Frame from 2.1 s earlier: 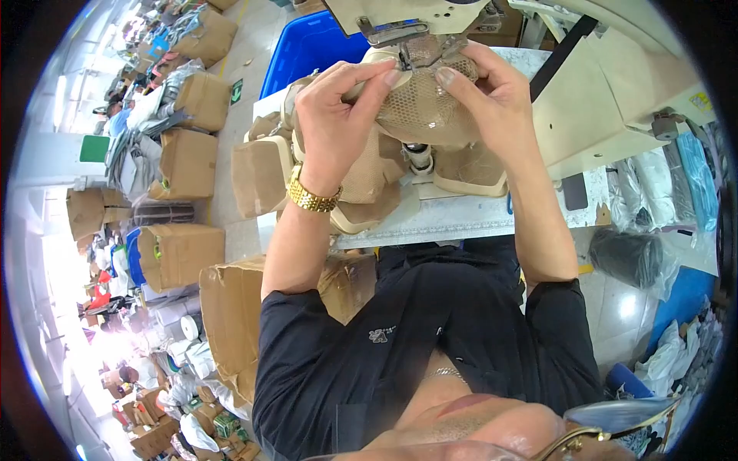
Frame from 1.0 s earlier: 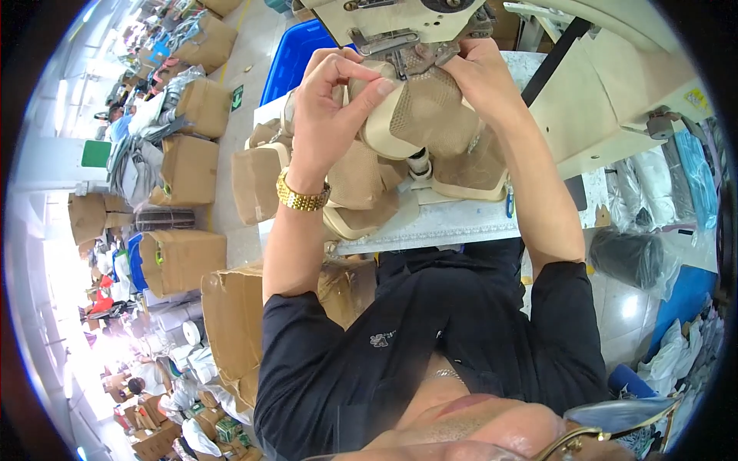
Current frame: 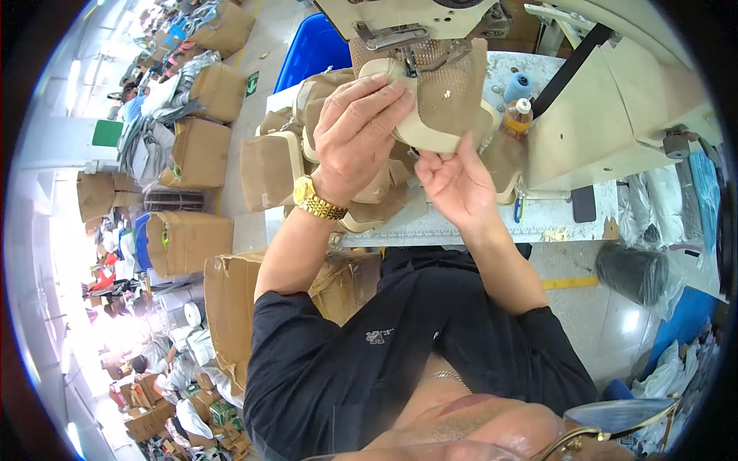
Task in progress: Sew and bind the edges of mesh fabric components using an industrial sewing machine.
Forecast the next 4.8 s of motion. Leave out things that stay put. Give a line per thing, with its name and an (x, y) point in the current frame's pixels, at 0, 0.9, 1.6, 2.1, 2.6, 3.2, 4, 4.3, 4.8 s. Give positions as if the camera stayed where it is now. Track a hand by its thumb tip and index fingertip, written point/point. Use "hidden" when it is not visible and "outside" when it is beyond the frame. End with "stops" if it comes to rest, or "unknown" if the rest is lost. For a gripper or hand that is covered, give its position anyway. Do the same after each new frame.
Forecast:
tan mesh pouch with cream trim: (432, 95) (437, 89) (440, 85) (443, 84) (450, 83) (458, 87) (470, 102) (472, 99) (471, 121)
left hand: (391, 117)/(409, 97) (401, 115)/(418, 100) (398, 109)/(412, 102) (405, 114)/(416, 105) (405, 105)/(411, 93) (400, 106)/(408, 94) (394, 100)/(398, 72) (392, 108)/(399, 85) (388, 102)/(404, 76)
right hand: (472, 135)/(441, 119) (469, 136)/(443, 126) (482, 117)/(466, 107) (481, 119)/(461, 109) (490, 111)/(468, 98) (484, 129)/(463, 106) (470, 160)/(442, 139) (447, 217)/(432, 205) (511, 181)/(512, 166)

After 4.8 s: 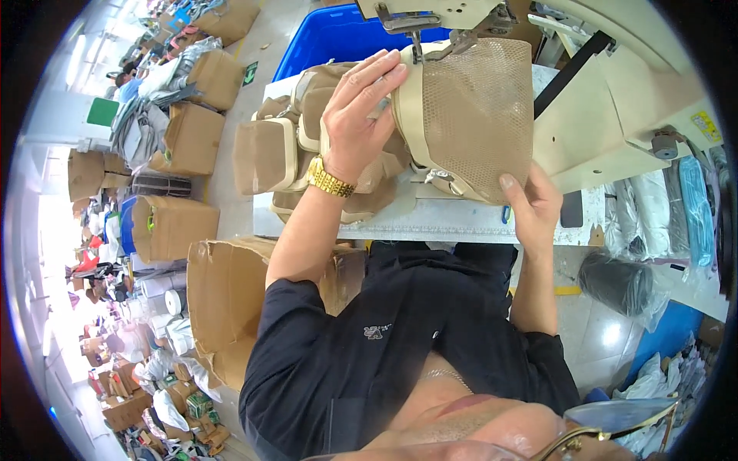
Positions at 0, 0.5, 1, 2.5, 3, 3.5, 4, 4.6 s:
tan mesh pouch with cream trim: (467, 118) (470, 113) (470, 105) (476, 93) (473, 92) (469, 98) (464, 106) (458, 115)
left hand: (389, 94)/(407, 69) (389, 96)/(410, 75) (390, 97)/(406, 73) (394, 97)/(405, 73) (398, 96)/(406, 72) (405, 91)/(404, 70) (406, 94)/(412, 79) (412, 111)/(398, 91)
right hand: (502, 178)/(503, 164) (515, 170)/(513, 152) (517, 155)/(515, 134) (514, 141)/(533, 88) (511, 132)/(527, 79) (507, 114)/(509, 68) (494, 127)/(492, 112) (464, 127)/(466, 101)

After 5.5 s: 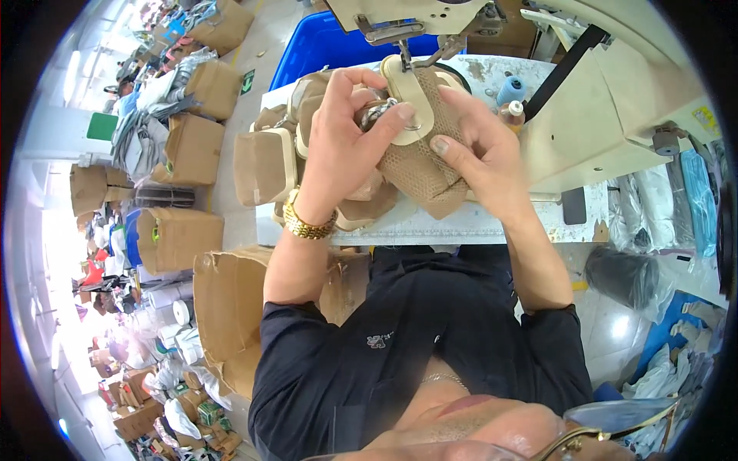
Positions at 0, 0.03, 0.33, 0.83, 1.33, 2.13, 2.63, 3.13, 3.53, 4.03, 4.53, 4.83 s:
tan mesh pouch with cream trim: (421, 144) (419, 144) (399, 143) (388, 142) (388, 136) (401, 133) (409, 127) (421, 119) (422, 119) (425, 109) (425, 106) (431, 101)
left hand: (404, 107)/(383, 90) (401, 106)/(381, 86) (387, 94)/(379, 75) (394, 102)/(381, 67) (390, 84)/(377, 60) (395, 75)/(376, 60) (390, 80)/(385, 66) (387, 79)/(379, 66) (386, 75)/(379, 62) (388, 78)/(374, 66) (387, 72)/(372, 63) (389, 72)/(372, 66)
right hand: (434, 144)/(440, 91) (431, 145)/(439, 92) (419, 133)/(431, 76) (410, 119)/(420, 68) (410, 102)/(416, 56) (422, 97)/(417, 60) (435, 106)/(420, 104) (437, 97)/(428, 88) (433, 99)/(422, 87) (439, 80)/(425, 71) (432, 68)/(417, 61) (445, 70)/(438, 48)

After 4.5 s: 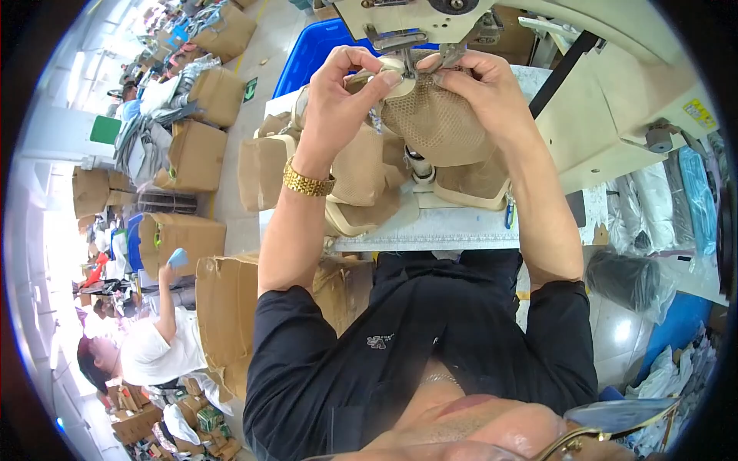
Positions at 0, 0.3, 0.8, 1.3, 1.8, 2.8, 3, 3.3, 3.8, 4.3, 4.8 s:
tan mesh pouch with cream trim: (429, 113) (435, 108) (433, 103) (432, 97) (425, 88) (446, 100) (439, 98) (446, 96) (445, 93) (449, 86) (457, 81)
left hand: (392, 80)/(378, 71) (395, 80)/(378, 74) (394, 78)/(372, 78) (399, 82)/(373, 87) (392, 105)/(374, 96) (381, 114)/(392, 93) (381, 103)/(405, 91) (380, 102)/(401, 89) (388, 121)/(407, 104) (394, 112)/(409, 95) (398, 108)/(409, 92)
right hand: (436, 76)/(421, 69) (448, 78)/(441, 56) (454, 86)/(450, 51) (453, 67)/(446, 45) (450, 117)/(409, 129) (420, 155)/(409, 125) (440, 138)/(421, 114) (452, 126)/(437, 101) (465, 123)/(447, 103) (466, 112)/(444, 91) (492, 103)/(464, 87)

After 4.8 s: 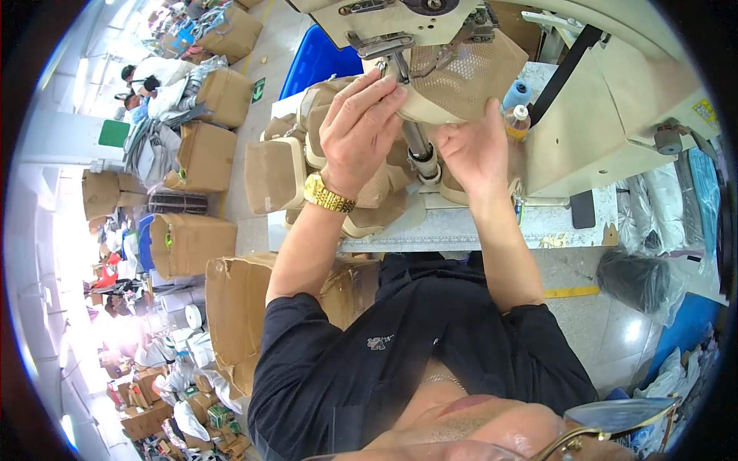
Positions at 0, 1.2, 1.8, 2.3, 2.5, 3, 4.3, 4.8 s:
tan mesh pouch with cream trim: (455, 81) (472, 102) (473, 112) (465, 132) (468, 131) (469, 129) (496, 99) (496, 103)
left hand: (395, 110)/(405, 94) (391, 112)/(397, 92) (391, 109)/(392, 80) (385, 112)/(402, 91) (382, 111)/(401, 89) (381, 111)/(401, 91) (446, 117)/(462, 108) (463, 147)/(474, 148)
right hand: (493, 101)/(464, 86) (489, 164)/(472, 144) (467, 213)/(458, 193) (505, 185)/(506, 171) (505, 190)/(505, 176) (505, 184)/(504, 170) (542, 122)/(546, 101) (539, 133)/(556, 92)

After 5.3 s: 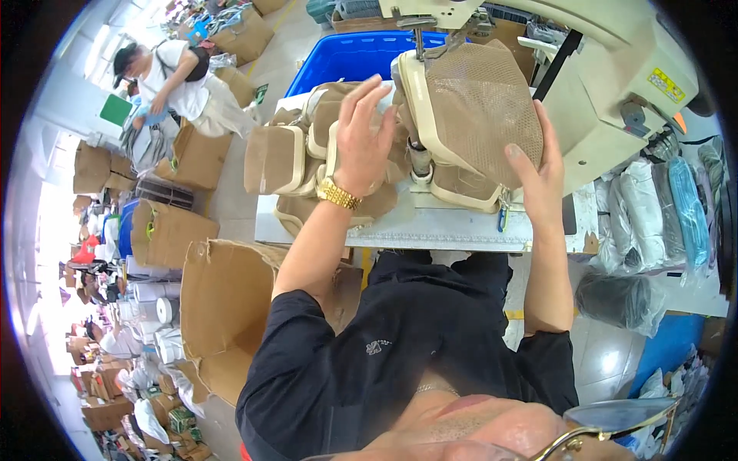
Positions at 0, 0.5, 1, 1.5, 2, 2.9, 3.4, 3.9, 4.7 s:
tan mesh pouch with cream trim: (470, 113) (469, 114) (471, 108) (469, 107) (468, 106) (462, 102) stops
left hand: (393, 111)/(395, 93) (403, 94)/(417, 82) (399, 88)/(417, 75) (400, 92)/(417, 75) (399, 95)/(416, 79) (402, 98)/(417, 81) (411, 104)/(418, 93) (419, 107)/(426, 94) (419, 99)/(424, 84)
right hand: (509, 145)/(533, 105) (507, 160)/(534, 115) (505, 142)/(530, 100) (502, 135)/(525, 97) (499, 133)/(522, 95) (492, 121)/(503, 92) (496, 101)/(493, 85) (483, 100)/(477, 80) (486, 87)/(471, 60)

